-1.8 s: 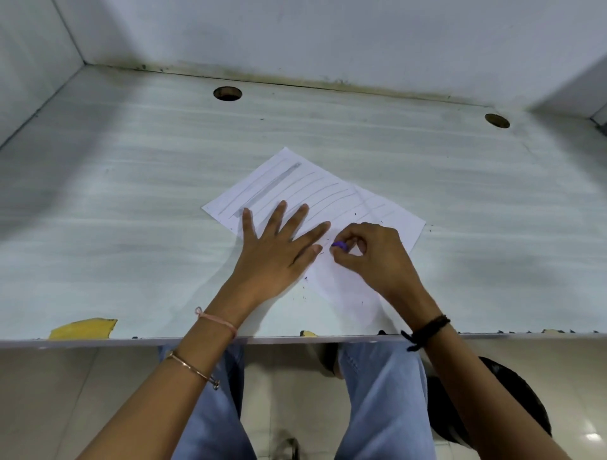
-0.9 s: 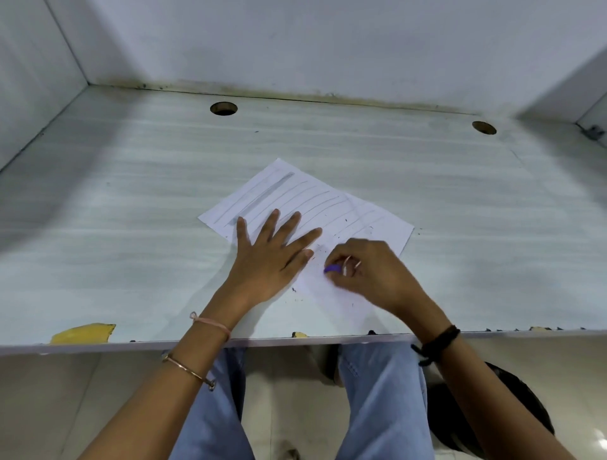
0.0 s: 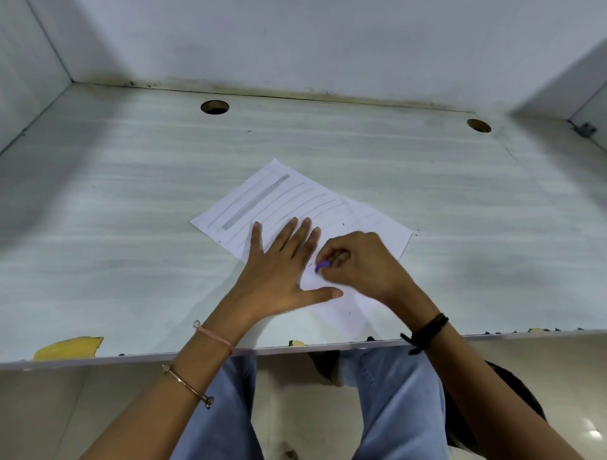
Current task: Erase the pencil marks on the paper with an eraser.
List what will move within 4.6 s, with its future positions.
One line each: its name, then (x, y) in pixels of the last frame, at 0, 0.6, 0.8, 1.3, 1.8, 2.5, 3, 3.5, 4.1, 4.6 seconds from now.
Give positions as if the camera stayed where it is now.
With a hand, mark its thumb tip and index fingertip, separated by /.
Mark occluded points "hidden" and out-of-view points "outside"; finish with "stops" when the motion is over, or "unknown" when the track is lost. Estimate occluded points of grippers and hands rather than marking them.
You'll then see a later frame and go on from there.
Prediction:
small purple eraser: (322, 266) (340, 243) (327, 255) (324, 258) (355, 241) (361, 237) (375, 229) (372, 233) (384, 225) (389, 224)
white paper sheet with pencil lines: (305, 242) (306, 242) (306, 242) (306, 242) (307, 246) (301, 253) stops
left hand: (338, 289)/(317, 223) (338, 287)/(317, 222) (337, 287)/(317, 222) (338, 288)/(318, 222) (362, 273)/(333, 219) (364, 279)/(348, 222) (364, 279)/(348, 221) (363, 279)/(349, 220) (377, 261)/(352, 229) (381, 261)/(369, 214)
right hand: (329, 270)/(322, 267) (340, 250)/(334, 247) (332, 261)/(327, 259) (330, 263)/(325, 262) (355, 246)/(351, 243) (362, 242)/(357, 241) (375, 234)/(371, 231) (369, 240)/(365, 239) (383, 231)/(380, 231) (388, 229)/(384, 228)

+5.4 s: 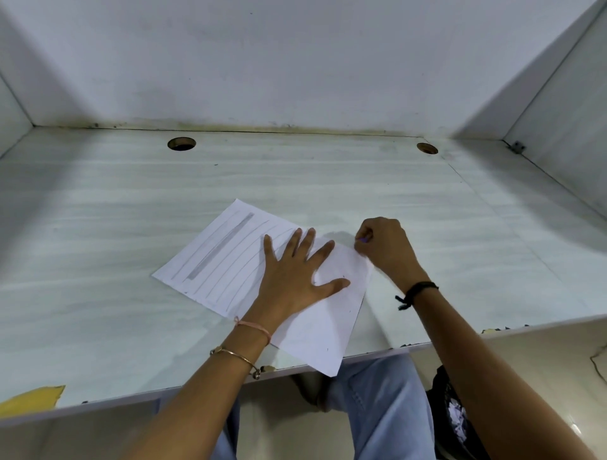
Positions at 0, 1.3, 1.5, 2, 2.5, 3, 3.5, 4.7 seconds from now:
small purple eraser: (363, 240) (329, 257) (324, 258) (278, 295) (276, 298) (292, 278) (303, 266) (309, 259)
white paper sheet with pencil lines: (272, 280) (285, 270) (293, 261) stops
left hand: (345, 280)/(331, 236) (275, 259)/(293, 251) (267, 274)/(283, 261) (274, 276)/(283, 246) stops
right hand: (361, 245)/(358, 244) (327, 261)/(327, 259) (323, 264)/(320, 258) (280, 301)/(275, 297) (275, 304)/(273, 302) (286, 282)/(286, 282) (300, 271)/(299, 270) (308, 266)/(307, 263)

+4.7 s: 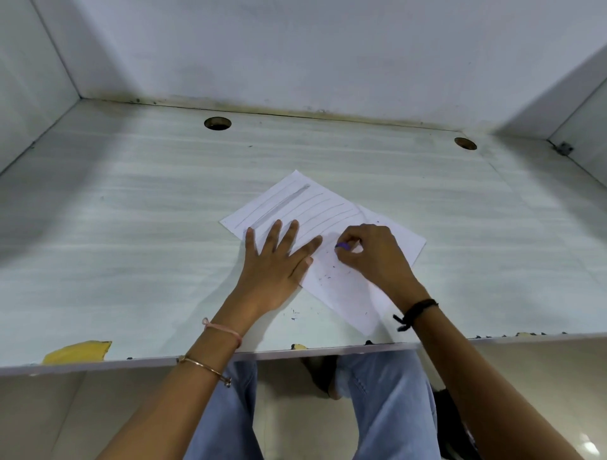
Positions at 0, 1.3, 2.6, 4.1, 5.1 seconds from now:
small purple eraser: (342, 246) (330, 261) (361, 250) (398, 231) (376, 234)
white paper sheet with pencil lines: (324, 246) (325, 245) (324, 258) stops
left hand: (309, 258)/(318, 230) (308, 259)/(319, 229) (360, 284)/(349, 231) (358, 282)/(349, 230) (359, 281)/(345, 226)
right hand: (341, 252)/(339, 249) (328, 268)/(329, 268) (362, 257)/(356, 252) (398, 235)/(394, 236) (369, 238)/(370, 238)

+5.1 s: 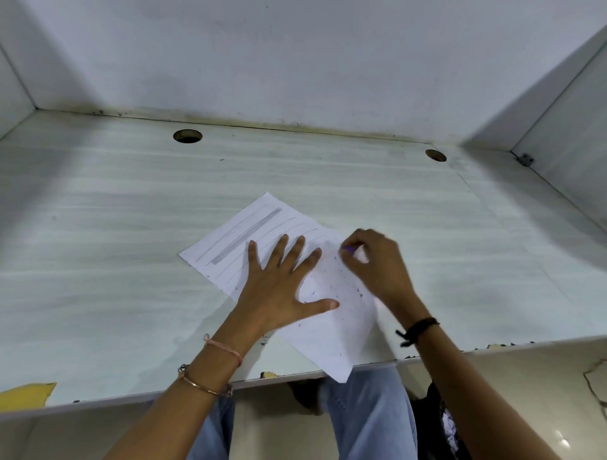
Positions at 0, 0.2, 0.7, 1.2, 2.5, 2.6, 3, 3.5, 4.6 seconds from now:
small purple eraser: (349, 249) (359, 243) (373, 249) (329, 264) (273, 304) (291, 278) (274, 297) (297, 267) (271, 298)
left hand: (332, 300)/(318, 243) (332, 300)/(317, 243) (331, 300)/(317, 243) (333, 299)/(318, 243) (267, 276)/(277, 244) stops
right hand: (343, 254)/(343, 254) (353, 249)/(353, 250) (368, 251)/(369, 251) (323, 267)/(327, 269) (273, 311)/(269, 308) (290, 286)/(288, 282) (274, 303)/(271, 300) (298, 273)/(295, 270) (273, 306)/(273, 305)

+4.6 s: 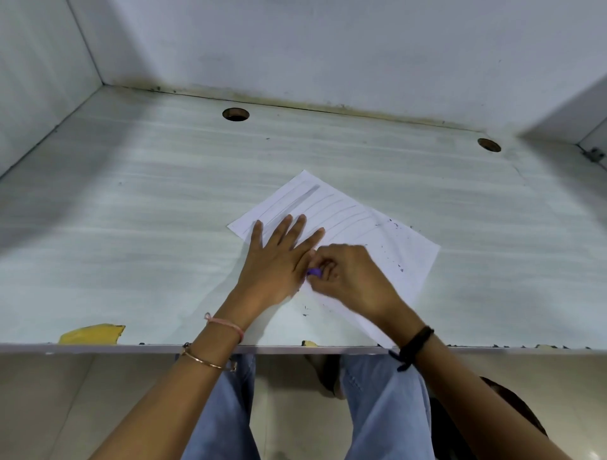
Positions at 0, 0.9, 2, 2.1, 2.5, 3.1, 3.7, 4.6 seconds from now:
small purple eraser: (314, 272) (345, 243) (360, 257) (365, 258) (364, 245) (370, 238) (365, 238) (385, 237)
white paper sheet with pencil lines: (337, 250) (336, 250) (338, 259) (338, 262) stops
left hand: (314, 254)/(320, 224) (312, 251)/(322, 222) (316, 256)/(321, 231) (330, 267)/(321, 237) (360, 283)/(346, 227) (359, 282)/(346, 225) (361, 282)/(336, 221) (359, 279)/(350, 228)
right hand: (316, 281)/(316, 279) (346, 248)/(345, 247) (365, 255)/(361, 256) (363, 264)/(360, 259) (364, 250)/(362, 251) (369, 243)/(369, 245) (365, 242)/(366, 244) (386, 241)/(386, 243)

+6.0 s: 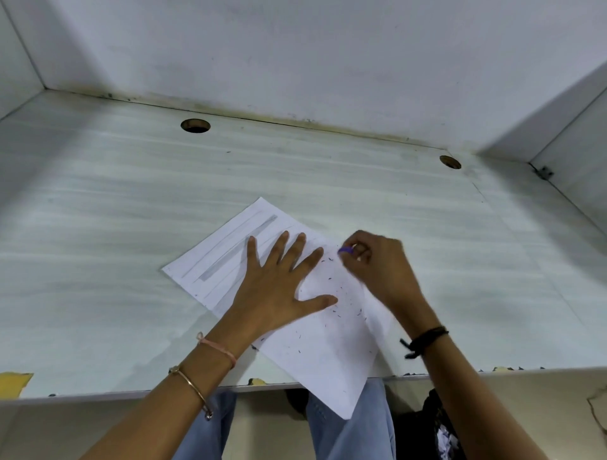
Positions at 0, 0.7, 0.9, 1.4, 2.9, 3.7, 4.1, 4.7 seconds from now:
small purple eraser: (345, 249) (362, 249) (310, 263) (281, 287) (274, 300) (274, 301) (311, 247) (326, 246)
white paper sheet with pencil lines: (287, 293) (289, 294) (291, 293) (296, 275) (293, 272) (294, 274) (297, 277) (301, 288)
left hand: (331, 297)/(319, 241) (326, 288)/(316, 241) (294, 248)/(306, 243) (258, 281)/(274, 251) (266, 289)/(277, 249) (266, 287)/(277, 248) (268, 287)/(278, 255) (310, 306)/(293, 243)
right hand: (342, 257)/(343, 258) (362, 254)/(361, 256) (309, 270)/(309, 271) (283, 293)/(280, 294) (276, 309)/(276, 308) (276, 309)/(276, 310) (311, 252)/(313, 255) (327, 249)/(327, 252)

